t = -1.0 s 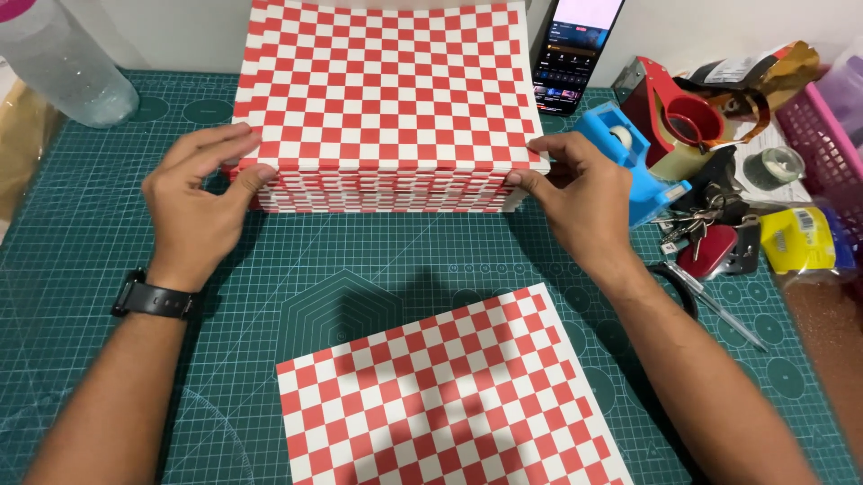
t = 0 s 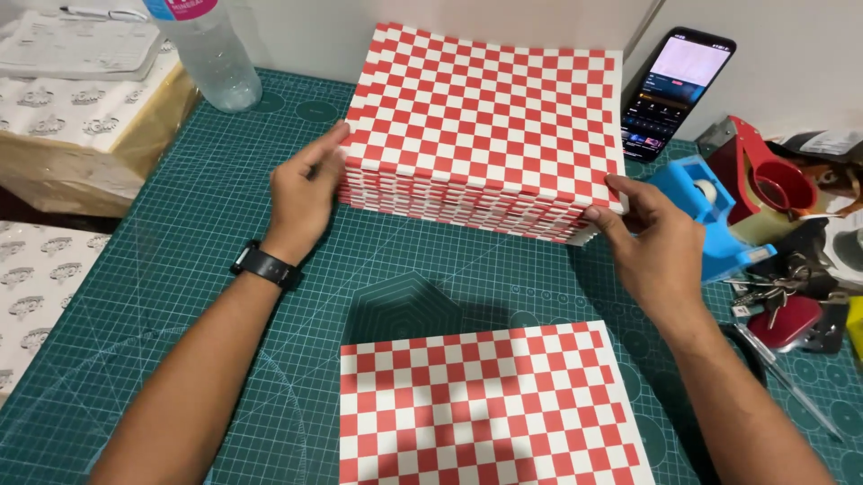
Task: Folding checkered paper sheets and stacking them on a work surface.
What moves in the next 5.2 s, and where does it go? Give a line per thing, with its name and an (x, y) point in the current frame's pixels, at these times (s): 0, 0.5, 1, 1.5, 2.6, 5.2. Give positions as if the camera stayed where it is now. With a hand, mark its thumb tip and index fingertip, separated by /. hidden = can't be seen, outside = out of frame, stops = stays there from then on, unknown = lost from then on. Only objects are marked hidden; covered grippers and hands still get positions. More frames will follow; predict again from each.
red-and-white checkered paper sheet: (488, 424) (488, 424) (488, 424) (488, 424) (488, 424) outside
left hand: (354, 157)/(344, 126) (340, 143)/(337, 133) (336, 145)/(341, 128) (335, 144)/(348, 133) (356, 149)/(355, 120) unknown
right hand: (593, 210)/(615, 176) (594, 214)/(616, 179) (589, 209)/(612, 176) (590, 208)/(614, 175) (591, 207)/(617, 175) outside

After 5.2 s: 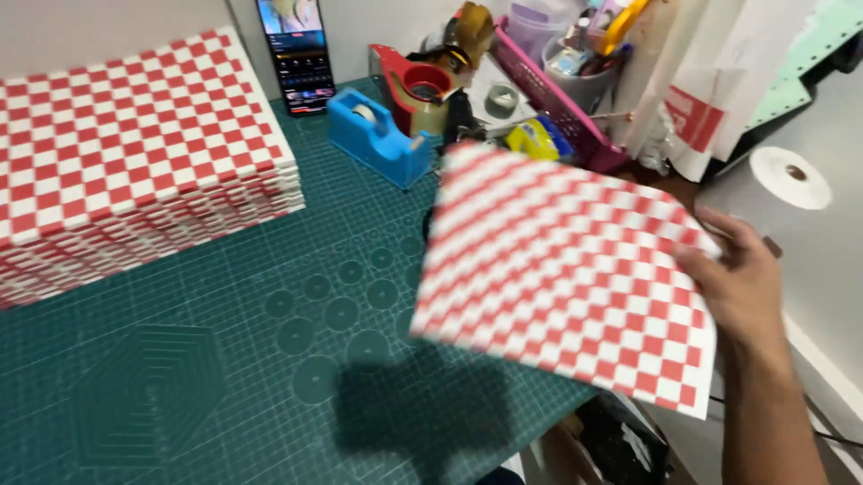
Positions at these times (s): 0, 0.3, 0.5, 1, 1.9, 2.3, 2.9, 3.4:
red-and-white checkered paper sheet: (569, 269) (628, 288) (621, 281) (594, 268) stops
right hand: (672, 247)/(695, 215) (731, 283)/(755, 277) (733, 278)/(756, 266) (577, 402)/(550, 371) (556, 382)/(524, 352) (594, 373)/(558, 327) unknown

